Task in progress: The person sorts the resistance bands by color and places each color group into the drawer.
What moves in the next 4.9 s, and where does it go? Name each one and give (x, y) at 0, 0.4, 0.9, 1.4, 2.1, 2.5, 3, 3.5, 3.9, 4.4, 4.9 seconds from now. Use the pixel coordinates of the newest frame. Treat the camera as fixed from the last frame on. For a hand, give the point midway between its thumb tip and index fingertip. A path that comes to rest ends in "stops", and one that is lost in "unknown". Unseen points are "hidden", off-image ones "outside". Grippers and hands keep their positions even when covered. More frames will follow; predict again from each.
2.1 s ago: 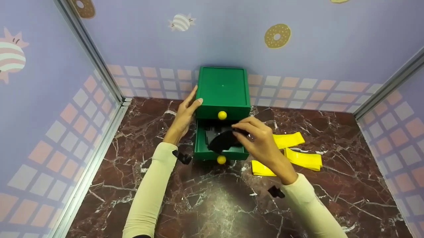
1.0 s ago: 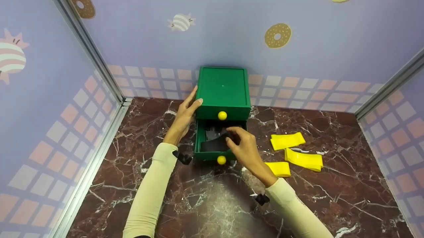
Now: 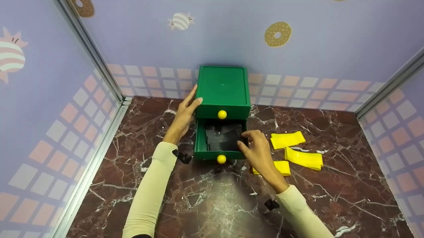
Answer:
green drawer with yellow knob: (221, 148) (221, 148) (221, 148) (221, 148) (221, 142) (220, 136) (221, 131) (221, 125) stops
right hand: (237, 137) (239, 147) (231, 158) (221, 158) (216, 150) (216, 142) (218, 135) (218, 128) stops

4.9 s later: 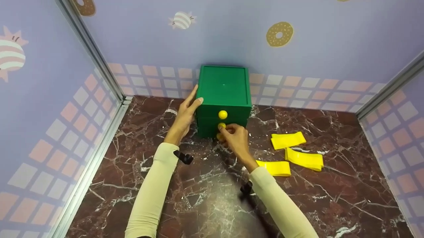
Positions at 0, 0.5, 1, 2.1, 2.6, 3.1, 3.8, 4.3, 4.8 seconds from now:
green drawer with yellow knob: (219, 134) (219, 134) (219, 134) (221, 133) (220, 136) (220, 141) (220, 147) stops
right hand: (219, 125) (222, 138) (219, 137) (218, 134) (216, 139) (217, 151) (216, 165) (216, 169) (229, 172)

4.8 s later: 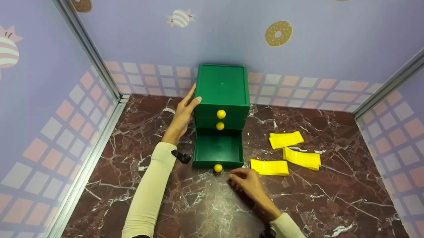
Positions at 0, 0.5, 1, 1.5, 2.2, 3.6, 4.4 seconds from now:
yellow resistance band: (270, 167) (270, 167) (270, 167) (270, 167) (270, 167) (278, 160) (265, 141)
right hand: (227, 171) (252, 166) (275, 159) (285, 158) (284, 162) (287, 151) (270, 132)

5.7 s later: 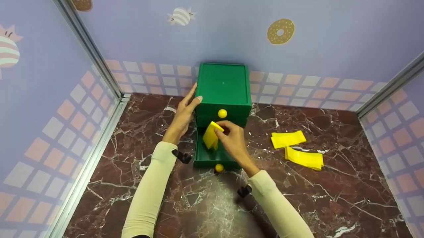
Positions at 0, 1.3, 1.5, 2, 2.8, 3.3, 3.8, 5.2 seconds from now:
yellow resistance band: (211, 136) (212, 142) (214, 142) (217, 142) (221, 140) stops
right hand: (213, 124) (218, 132) (222, 132) (228, 130) (265, 132) (281, 137) (296, 144) (319, 155)

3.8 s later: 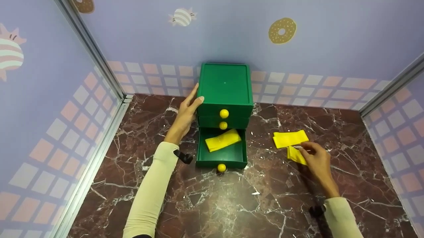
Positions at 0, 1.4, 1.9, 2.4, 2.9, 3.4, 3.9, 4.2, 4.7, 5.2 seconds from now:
yellow resistance band: (298, 155) (298, 155) (312, 158) (311, 158) (310, 157) (310, 151) (298, 145) (287, 140) (268, 131) (250, 131)
right hand: (298, 143) (321, 154) (319, 157) (318, 159) (318, 157) (315, 146) (303, 139) (288, 134) (270, 125) (252, 124)

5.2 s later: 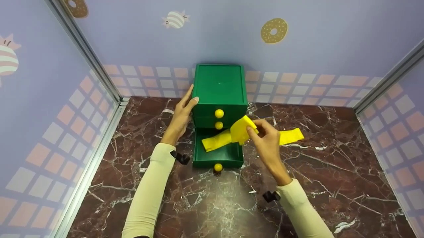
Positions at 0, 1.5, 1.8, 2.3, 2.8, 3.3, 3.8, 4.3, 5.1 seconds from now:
yellow resistance band: (242, 130) (213, 148) (216, 148) (219, 148) (221, 148) stops
right hand: (246, 124) (220, 138) (223, 139) (227, 138) (231, 137) (235, 136) (253, 136) (278, 137) (298, 135)

